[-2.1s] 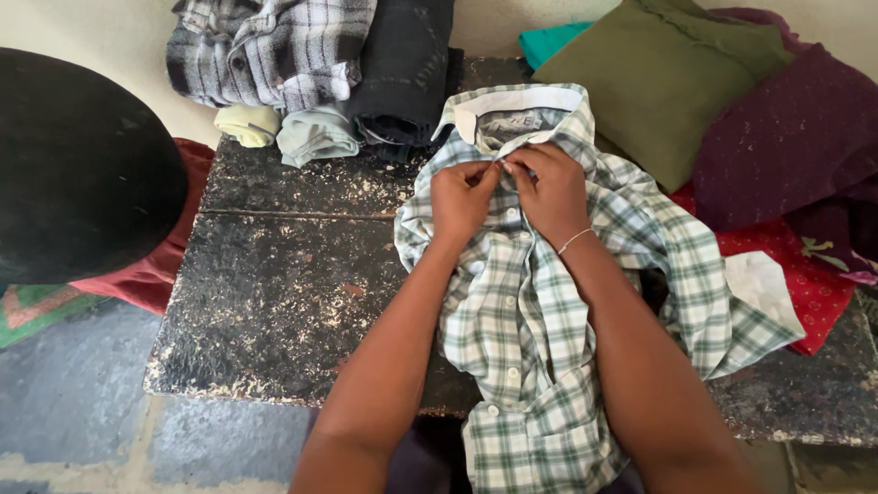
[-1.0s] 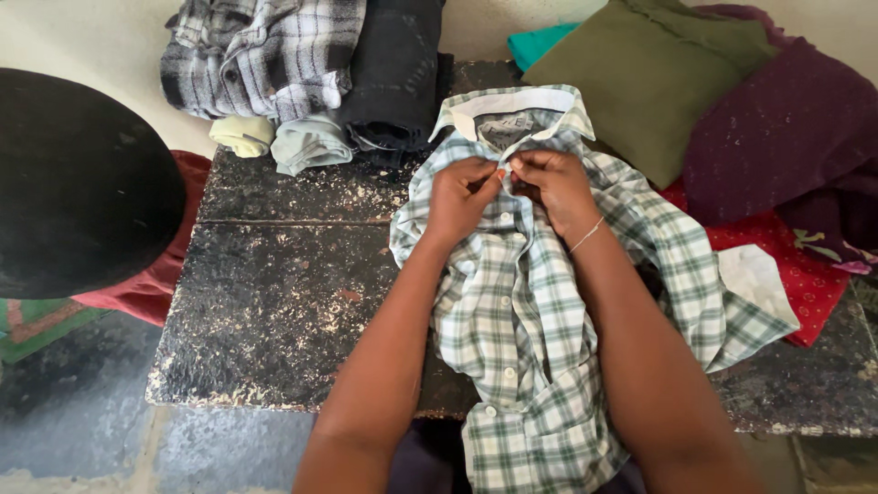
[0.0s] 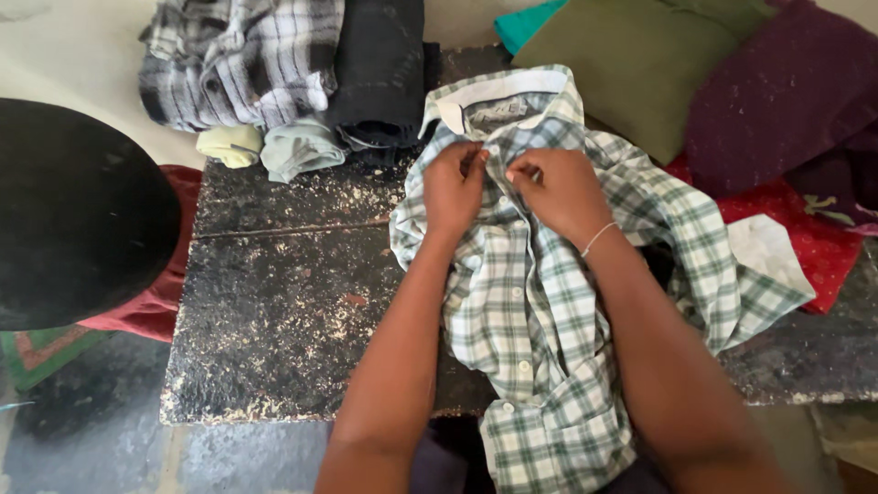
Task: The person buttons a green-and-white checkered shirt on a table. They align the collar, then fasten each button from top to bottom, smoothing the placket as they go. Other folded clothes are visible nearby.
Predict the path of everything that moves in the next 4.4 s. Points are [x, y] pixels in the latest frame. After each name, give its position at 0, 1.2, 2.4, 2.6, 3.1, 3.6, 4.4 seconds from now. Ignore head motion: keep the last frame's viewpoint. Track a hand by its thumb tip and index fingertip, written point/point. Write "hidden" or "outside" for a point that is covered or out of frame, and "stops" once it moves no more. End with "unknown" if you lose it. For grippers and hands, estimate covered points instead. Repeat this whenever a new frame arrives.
left hand: [485, 153]/[480, 148] [477, 184]/[465, 117] [494, 223]/[491, 217] [498, 217]/[498, 211] [498, 230]/[502, 224] [478, 184]/[473, 151] [483, 187]/[477, 168]
right hand: [509, 179]/[512, 173] [524, 212]/[534, 217] [537, 236]/[549, 238] [548, 235]/[561, 236] [529, 259]/[553, 249] [520, 201]/[521, 178] [525, 199]/[524, 192]

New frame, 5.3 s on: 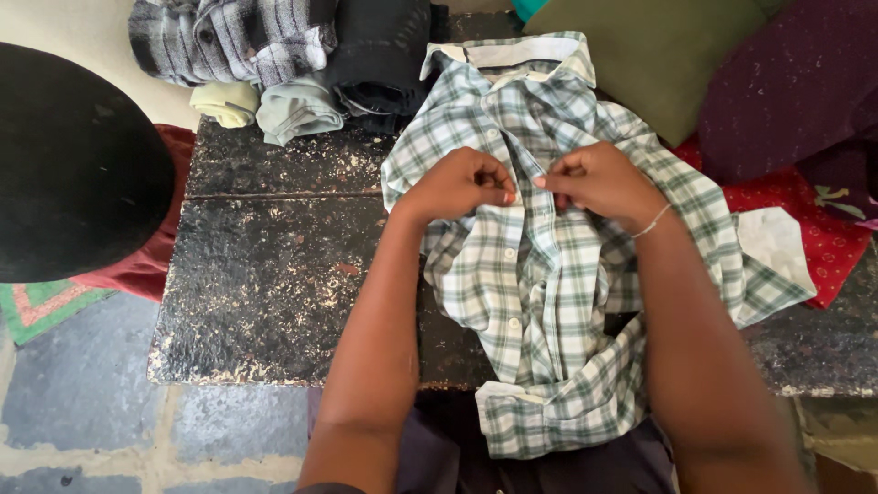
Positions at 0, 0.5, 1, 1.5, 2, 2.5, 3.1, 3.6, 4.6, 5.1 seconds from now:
left hand: [509, 202]/[508, 195] [498, 219]/[502, 214] [498, 146]/[498, 113] [497, 153]/[489, 136] [483, 137]/[480, 125] [477, 143]/[477, 87] [516, 194]/[508, 195] [503, 228]/[507, 221] [519, 225]/[516, 223] [519, 248]/[517, 243]
right hand: [534, 182]/[549, 193] [526, 235]/[533, 223] [524, 237]/[536, 225] [521, 238]/[525, 226] [517, 247]/[521, 237] [523, 194]/[522, 142] [535, 167]/[544, 168] [529, 226]/[551, 230] [544, 223]/[570, 229] [552, 239]/[573, 236]

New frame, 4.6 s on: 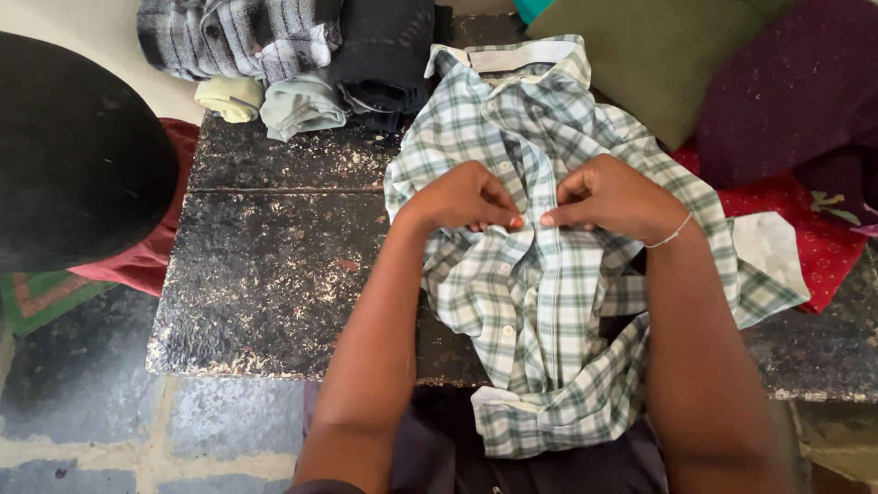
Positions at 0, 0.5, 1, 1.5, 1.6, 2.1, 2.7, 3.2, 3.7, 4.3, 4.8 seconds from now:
left hand: [517, 224]/[514, 221] [517, 246]/[515, 241] [511, 156]/[514, 152] [488, 155]/[514, 127] [489, 155]/[511, 125] [496, 158]/[501, 147] [477, 118]/[463, 105] [488, 143]/[464, 96] [494, 167]/[491, 97] [478, 130]/[458, 84] [493, 150]/[483, 94]
right hand: [541, 222]/[568, 228] [549, 238]/[571, 236] [548, 229]/[569, 234] [547, 178]/[549, 181] [550, 180]/[551, 181] [547, 190]/[553, 192] [538, 213]/[534, 202] [516, 246]/[510, 241] [516, 177]/[512, 138] [525, 168]/[526, 151] [542, 165]/[538, 94]

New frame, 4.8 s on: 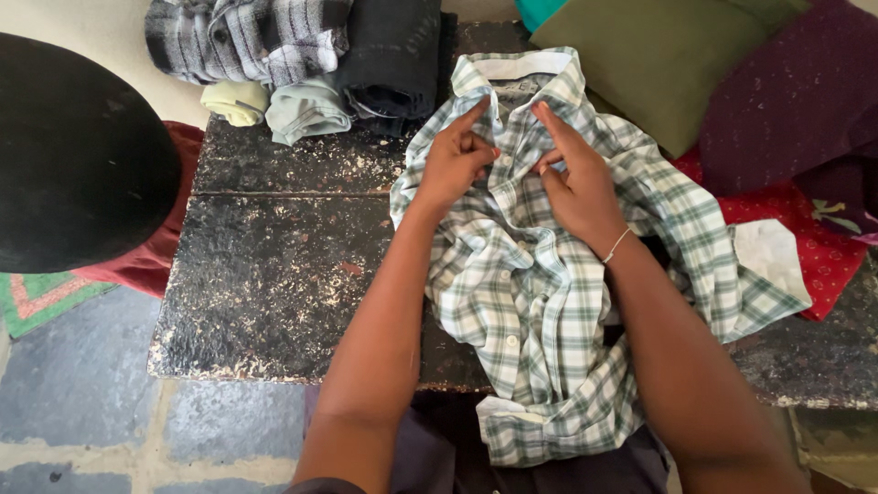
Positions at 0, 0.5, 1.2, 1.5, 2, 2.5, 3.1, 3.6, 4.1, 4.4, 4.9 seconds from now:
left hand: [496, 155]/[486, 99] [487, 134]/[467, 89] [497, 148]/[488, 80] [514, 170]/[519, 105] [495, 142]/[498, 132] [494, 155]/[504, 102] [500, 174]/[500, 139] [507, 169]/[489, 92] [500, 159]/[488, 114] [524, 212]/[520, 205] [515, 233]/[513, 219]
right hand: [545, 170]/[542, 100] [499, 196]/[513, 146] [508, 179]/[525, 120] [528, 162]/[551, 107] [523, 170]/[526, 129] [532, 201]/[524, 176] [568, 173]/[553, 174] [549, 167]/[549, 162] [535, 186]/[570, 214] [547, 228]/[574, 229] [555, 232]/[588, 228]

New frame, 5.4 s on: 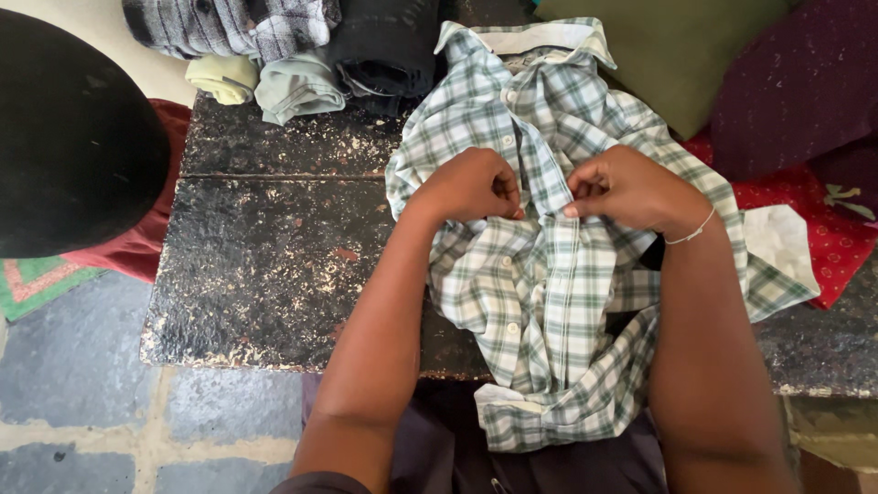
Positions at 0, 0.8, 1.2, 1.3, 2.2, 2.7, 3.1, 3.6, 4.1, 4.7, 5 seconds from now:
left hand: [512, 214]/[509, 206] [510, 212]/[519, 167] [484, 147]/[492, 127] [485, 122]/[486, 125] [482, 114]/[494, 108] [522, 196]/[523, 195] [512, 214]/[516, 206] [516, 185]/[517, 180] [515, 176]/[507, 168] [513, 154]/[490, 151] [519, 148]/[499, 149]
right hand: [563, 215]/[578, 211] [543, 206]/[516, 153] [523, 240]/[481, 211] [525, 244]/[483, 221] [526, 210]/[528, 199] [564, 149]/[570, 152] [553, 165]/[556, 166] [536, 178]/[542, 175] [531, 181]/[532, 178] [540, 158]/[536, 159] [548, 145]/[543, 149]

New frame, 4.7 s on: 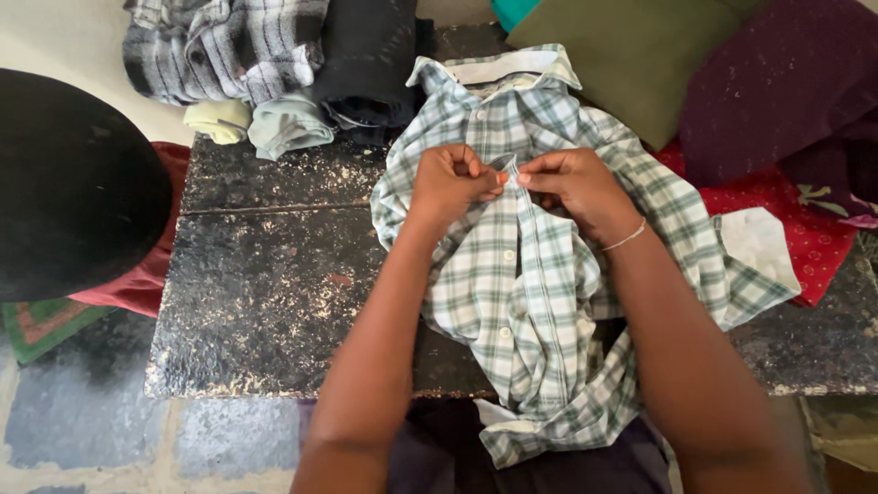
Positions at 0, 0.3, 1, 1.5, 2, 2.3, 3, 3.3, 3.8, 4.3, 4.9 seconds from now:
left hand: [497, 177]/[475, 176] [502, 170]/[483, 173] [506, 181]/[495, 186] [504, 172]/[487, 174] [504, 174]/[487, 179] [499, 159]/[475, 165] [509, 169]/[489, 173] stops
right hand: [523, 179]/[519, 179] [529, 166]/[525, 170] [523, 181]/[522, 181] [534, 170]/[527, 175] [528, 171]/[528, 177] [566, 137]/[571, 136] [526, 172]/[532, 173] [524, 178]/[531, 178] [523, 175]/[527, 174] stops

